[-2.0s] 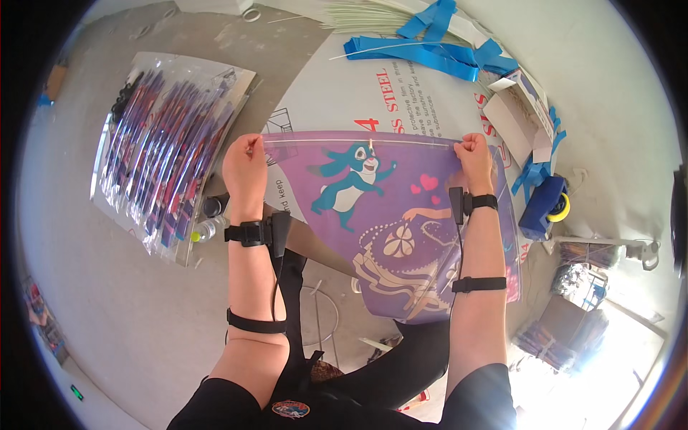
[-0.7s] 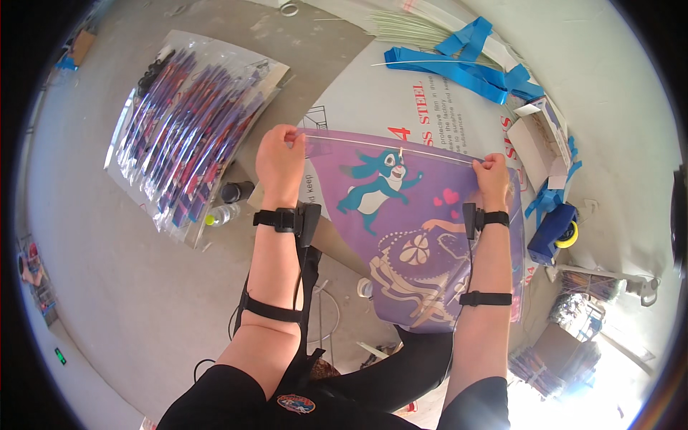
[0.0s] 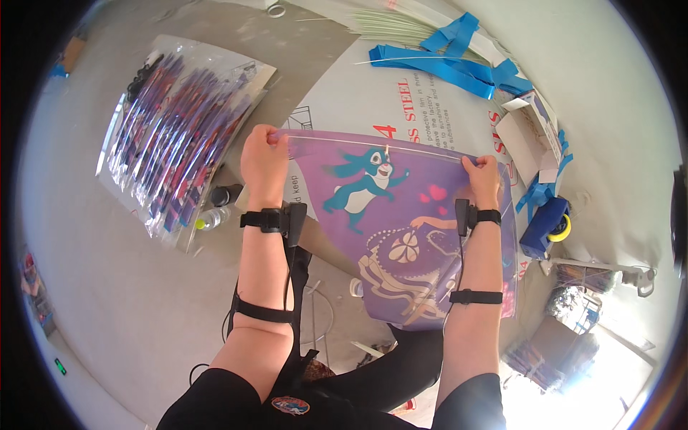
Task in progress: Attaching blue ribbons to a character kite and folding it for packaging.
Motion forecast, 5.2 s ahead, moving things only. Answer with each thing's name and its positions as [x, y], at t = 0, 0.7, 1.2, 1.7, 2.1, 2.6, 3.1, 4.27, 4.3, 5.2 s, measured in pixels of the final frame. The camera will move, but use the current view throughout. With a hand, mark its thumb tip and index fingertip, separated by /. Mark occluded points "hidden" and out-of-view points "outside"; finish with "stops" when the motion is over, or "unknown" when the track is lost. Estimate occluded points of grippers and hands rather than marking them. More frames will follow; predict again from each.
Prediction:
purple princess kite: [411, 217] [409, 218] [413, 218] [413, 219] [414, 218] [412, 218] [424, 224] [451, 242] [451, 242] [426, 228]
left hand: [283, 140]/[273, 135] [310, 147]/[322, 135] [366, 167]/[384, 150] [363, 165]/[382, 149] [333, 155]/[350, 143] [264, 146]/[276, 139] [287, 136]/[298, 119] [347, 146]/[357, 135] [347, 146]/[357, 135] [346, 159]/[362, 146]
right hand: [462, 160]/[478, 163] [452, 167]/[451, 157] [414, 165]/[399, 151] [412, 163]/[395, 150] [455, 171]/[440, 158] [477, 174]/[466, 164] [482, 179]/[482, 164] [541, 256]/[540, 258] [539, 257]/[538, 259] [455, 178]/[451, 173]

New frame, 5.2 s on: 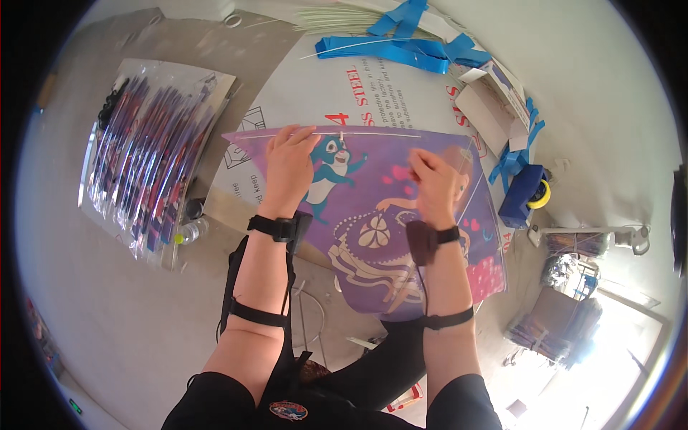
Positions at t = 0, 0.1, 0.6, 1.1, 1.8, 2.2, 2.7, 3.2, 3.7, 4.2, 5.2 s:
purple princess kite: [392, 210] [390, 208] [384, 203] [384, 204] [386, 205] [385, 206] [386, 204] [396, 204] [425, 225] [419, 220] [397, 207]
right hand: [417, 156]/[413, 152] [387, 142]/[383, 138] [358, 134]/[367, 130] [356, 136]/[368, 133] [359, 134]/[371, 130] [357, 136]/[370, 132] [354, 133]/[378, 133] [370, 124]/[393, 123] [531, 227]/[531, 225] [527, 219]/[525, 220] [506, 216]/[503, 216]

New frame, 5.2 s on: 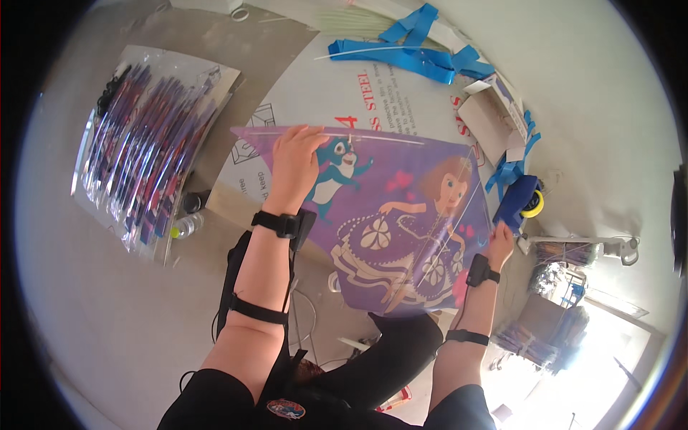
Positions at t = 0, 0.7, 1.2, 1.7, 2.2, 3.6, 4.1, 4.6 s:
purple princess kite: [400, 210] [384, 204] [380, 204] [380, 206] [377, 204] [404, 222] [413, 223] [416, 225]
left hand: [310, 152]/[324, 141] [305, 147]/[317, 136] [306, 147]/[316, 136] [306, 147]/[317, 136] [305, 145]/[316, 136] [297, 143]/[309, 130] stops
right hand: [500, 223]/[498, 223] [352, 133]/[352, 128] [350, 136]/[362, 129] [351, 136]/[363, 129] [347, 133]/[361, 128] [382, 194]/[391, 193] [418, 264]/[420, 269] [441, 209]/[434, 215]

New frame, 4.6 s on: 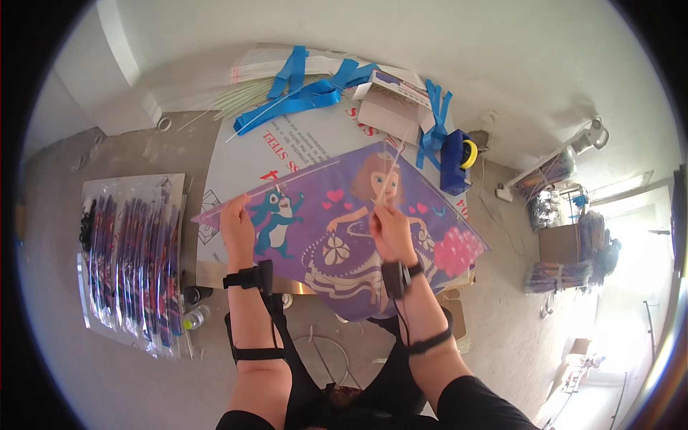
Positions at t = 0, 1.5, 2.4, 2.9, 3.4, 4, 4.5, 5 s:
purple princess kite: [363, 229] [377, 371] [357, 244] [340, 227] [323, 201] stops
left hand: [240, 209]/[247, 199] [348, 321]/[364, 324] [212, 244]/[177, 234] [255, 239]/[241, 215] [250, 226]/[234, 200] [254, 129]/[254, 121] [278, 93]/[282, 83] [277, 79]/[271, 71]
right hand: [378, 206]/[375, 214] [498, 245]/[526, 147] [420, 264]/[426, 251] [417, 257]/[426, 241] [403, 228]/[411, 208] [410, 230]/[424, 213] stops

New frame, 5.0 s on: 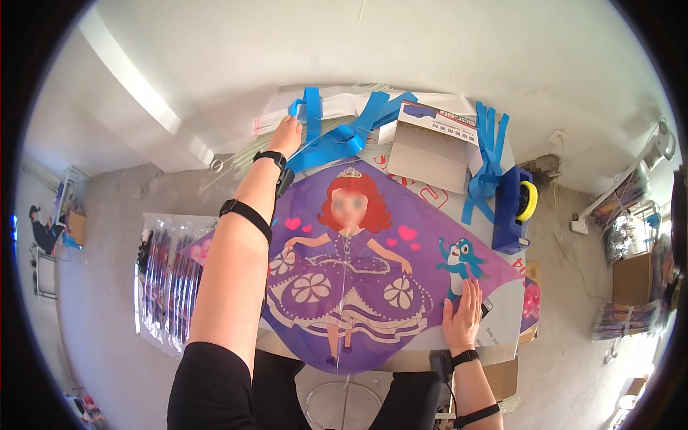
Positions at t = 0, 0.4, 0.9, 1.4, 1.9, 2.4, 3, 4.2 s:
long blue ribbon: [310, 110] [270, 50] outside outside outside outside outside outside
left hand: [300, 126]/[293, 118] [253, 48]/[253, 33] outside outside outside [129, 409]/[130, 389] [109, 397]/[107, 382] [103, 376]/[103, 359]
right hand: [450, 301]/[467, 282] [452, 293]/[470, 277] [361, 408]/[321, 390] outside outside outside outside/[605, 416] [598, 367]/[594, 361]

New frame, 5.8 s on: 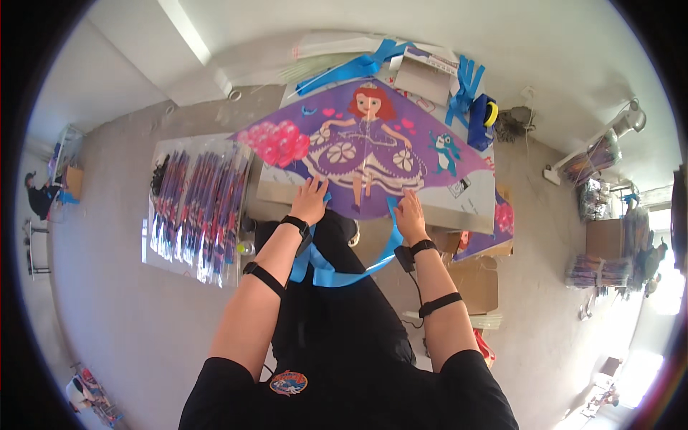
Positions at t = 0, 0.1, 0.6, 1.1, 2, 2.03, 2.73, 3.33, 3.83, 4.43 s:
long blue ribbon: [339, 278] [338, 275] [330, 272] [305, 250] [301, 253] [302, 253] [300, 252] [297, 244] stops
left hand: [323, 201]/[325, 180] [323, 196]/[324, 176] [320, 185]/[321, 167] [346, 221]/[353, 207] [350, 220]/[360, 206] [350, 220]/[360, 206] [347, 221]/[359, 207] [341, 223]/[354, 208] stops
right hand: [395, 209]/[400, 206] [394, 207]/[399, 203] [391, 199]/[396, 200] [363, 213]/[373, 213] [368, 216]/[373, 211] [369, 218]/[372, 211] [369, 225]/[366, 211] [411, 192]/[409, 189] [491, 138]/[493, 139] [487, 137]/[486, 141]

